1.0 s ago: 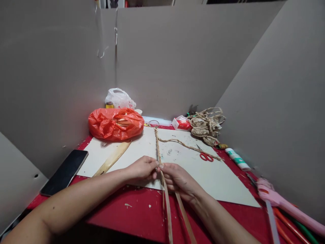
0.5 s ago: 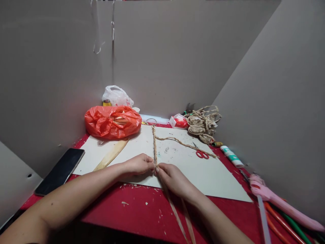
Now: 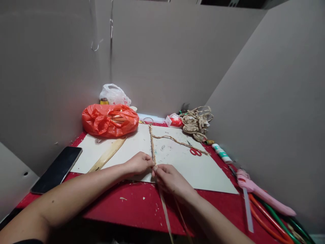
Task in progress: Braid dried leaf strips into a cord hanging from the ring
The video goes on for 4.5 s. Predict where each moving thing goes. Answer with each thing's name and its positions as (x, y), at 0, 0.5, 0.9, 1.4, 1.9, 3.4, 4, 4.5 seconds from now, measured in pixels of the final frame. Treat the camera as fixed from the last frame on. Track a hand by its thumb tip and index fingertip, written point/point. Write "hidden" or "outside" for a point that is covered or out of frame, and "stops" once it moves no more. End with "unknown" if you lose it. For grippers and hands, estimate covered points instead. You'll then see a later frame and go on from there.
left hand: (155, 165)/(154, 171) (157, 165)/(155, 168) (159, 164)/(154, 168) (152, 165)/(150, 171) (160, 188)/(158, 187) (160, 168)/(158, 174) (162, 167)/(158, 172) (162, 167)/(161, 174)
right hand: (154, 167)/(154, 176) (156, 187)/(164, 201) (154, 160)/(160, 171) (153, 162)/(158, 171) (154, 166)/(156, 172) (160, 169)/(160, 180) (154, 188)/(159, 201) (157, 163)/(164, 175)

